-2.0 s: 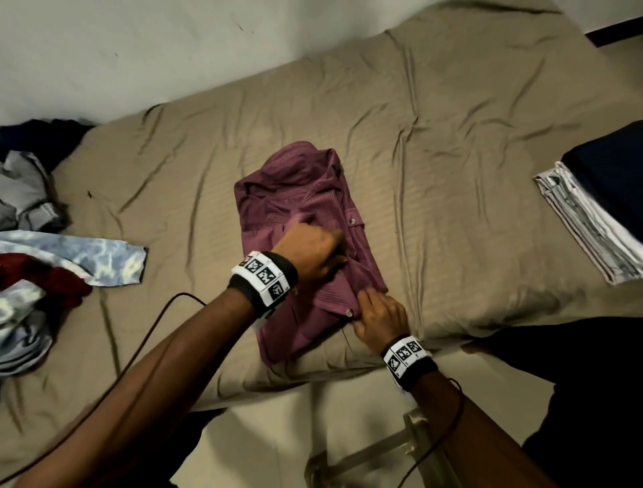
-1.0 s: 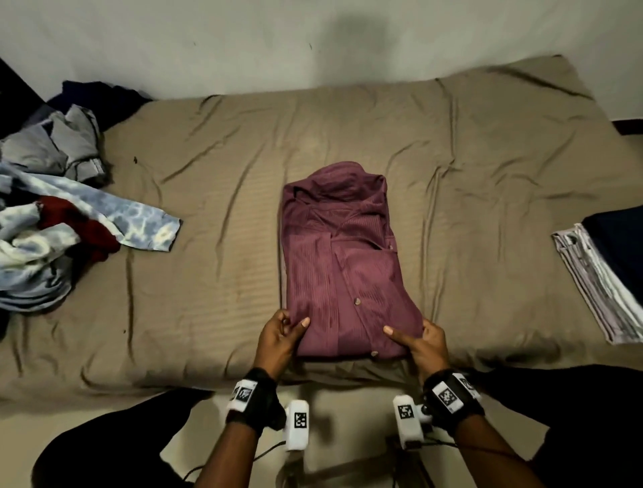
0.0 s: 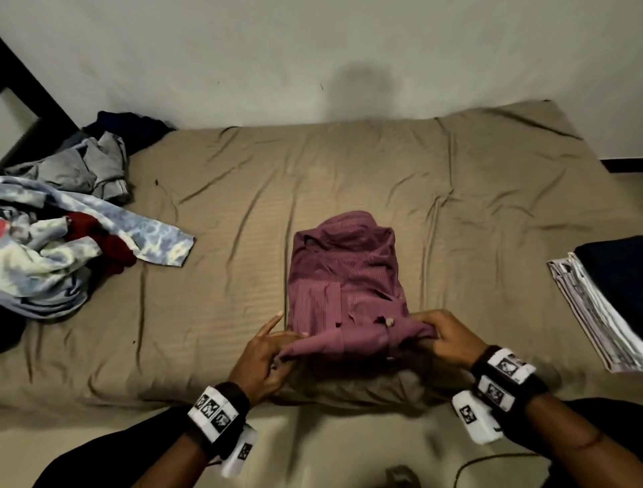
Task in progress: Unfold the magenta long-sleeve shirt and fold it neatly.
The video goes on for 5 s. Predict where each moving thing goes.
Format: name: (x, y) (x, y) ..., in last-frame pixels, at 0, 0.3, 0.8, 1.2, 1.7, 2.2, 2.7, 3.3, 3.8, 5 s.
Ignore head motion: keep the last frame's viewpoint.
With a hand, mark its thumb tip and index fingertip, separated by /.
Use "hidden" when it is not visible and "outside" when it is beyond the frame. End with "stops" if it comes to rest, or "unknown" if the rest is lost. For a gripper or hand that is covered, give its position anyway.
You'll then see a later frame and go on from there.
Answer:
magenta long-sleeve shirt: (347, 292) (353, 317) (348, 307) (348, 316) (343, 309) (351, 327) (346, 312) (344, 316) (343, 323) (336, 325)
left hand: (299, 354)/(312, 341) (304, 274)/(308, 291) (298, 296)/(303, 290) (301, 328)/(275, 320) (306, 354)/(306, 330) (298, 271)/(301, 273) (348, 343)/(321, 315) (327, 326)/(334, 303) (347, 364)/(345, 341) (314, 315)/(295, 326)
right hand: (413, 340)/(403, 337) (387, 278)/(384, 279) (391, 290)/(386, 282) (402, 321)/(407, 323) (400, 340)/(382, 314) (388, 277)/(389, 283) (353, 342)/(378, 319) (335, 362)/(335, 342) (349, 371)/(351, 349) (368, 312)/(375, 316)

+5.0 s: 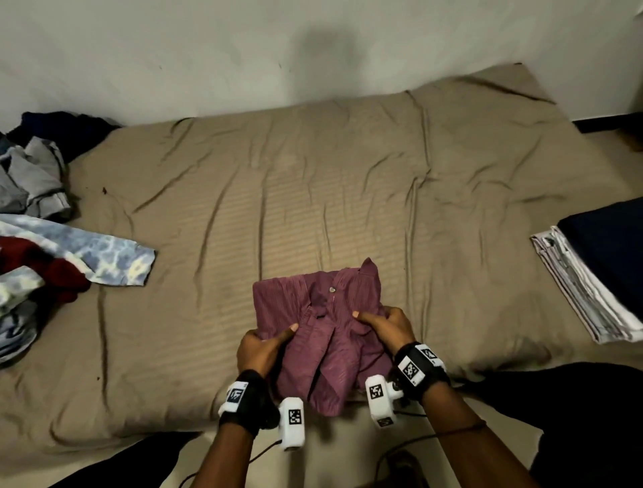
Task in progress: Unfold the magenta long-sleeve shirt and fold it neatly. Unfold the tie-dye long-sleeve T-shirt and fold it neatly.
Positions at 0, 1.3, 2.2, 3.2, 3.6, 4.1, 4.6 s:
magenta long-sleeve shirt: (321, 330) (637, 259) (635, 268) hidden hidden hidden hidden
left hand: (296, 324)/(278, 335) outside outside/(633, 241) unknown
right hand: (353, 314)/(362, 315) outside outside unknown

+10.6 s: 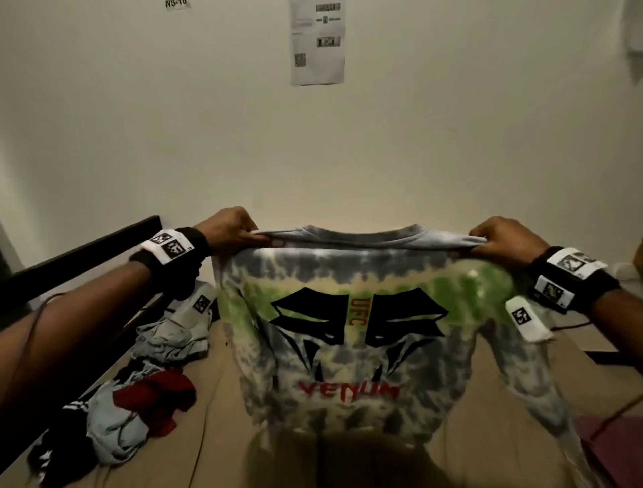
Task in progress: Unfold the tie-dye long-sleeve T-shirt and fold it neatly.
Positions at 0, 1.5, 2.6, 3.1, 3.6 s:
tie-dye long-sleeve T-shirt: (357, 337) (350, 404) (352, 430) (353, 430) (352, 424)
left hand: (277, 243)/(243, 256) (309, 371)/(302, 363) outside (276, 485)/(251, 482) (272, 473)/(291, 438)
right hand: (451, 257)/(470, 257) (396, 389)/(408, 387) outside (472, 454)/(504, 465) (515, 386)/(513, 381)

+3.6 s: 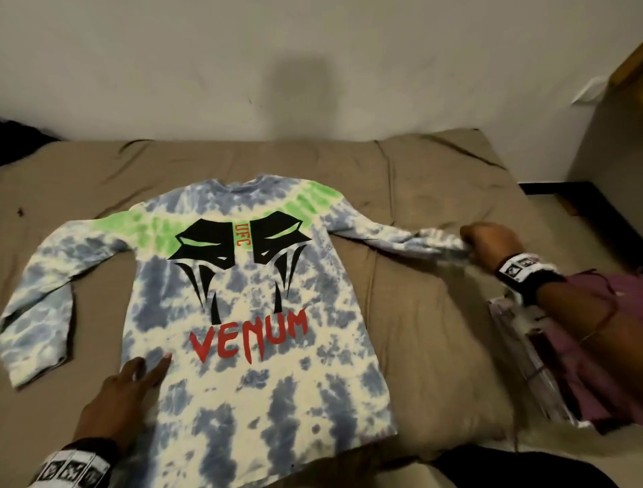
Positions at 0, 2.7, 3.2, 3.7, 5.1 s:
tie-dye long-sleeve T-shirt: (249, 327) hidden hidden hidden (256, 350)

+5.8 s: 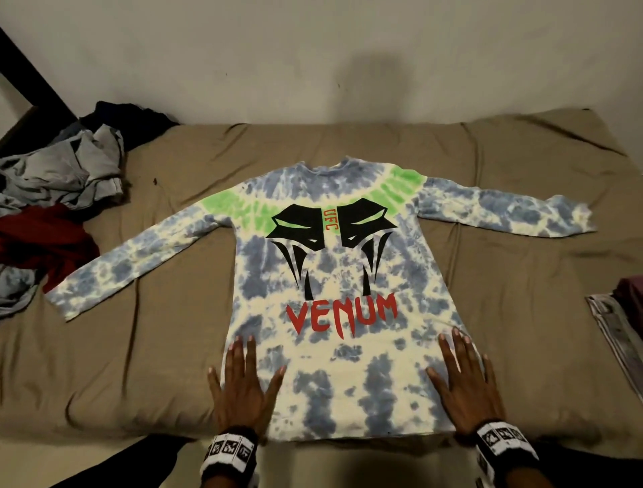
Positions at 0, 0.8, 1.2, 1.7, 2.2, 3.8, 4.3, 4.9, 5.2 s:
tie-dye long-sleeve T-shirt: (340, 302) (338, 285) (336, 271) (336, 274) (338, 300) (313, 301) (330, 314) (360, 306) (362, 302)
left hand: (283, 371)/(252, 343) (325, 267)/(311, 221) (306, 226)/(273, 198) (312, 209)/(283, 178) (278, 386)/(237, 335) (287, 378)/(274, 368) (280, 398)/(268, 356) (354, 407)/(335, 354) (354, 390)/(340, 347)
right hand: (432, 369)/(442, 339) (346, 259)/(355, 224) (366, 218)/(378, 187) (364, 207)/(380, 172) (428, 374)/(449, 333) (114, 227)/(129, 226) outside/(253, 5) (380, 82)/(372, 68) (380, 66)/(371, 48)

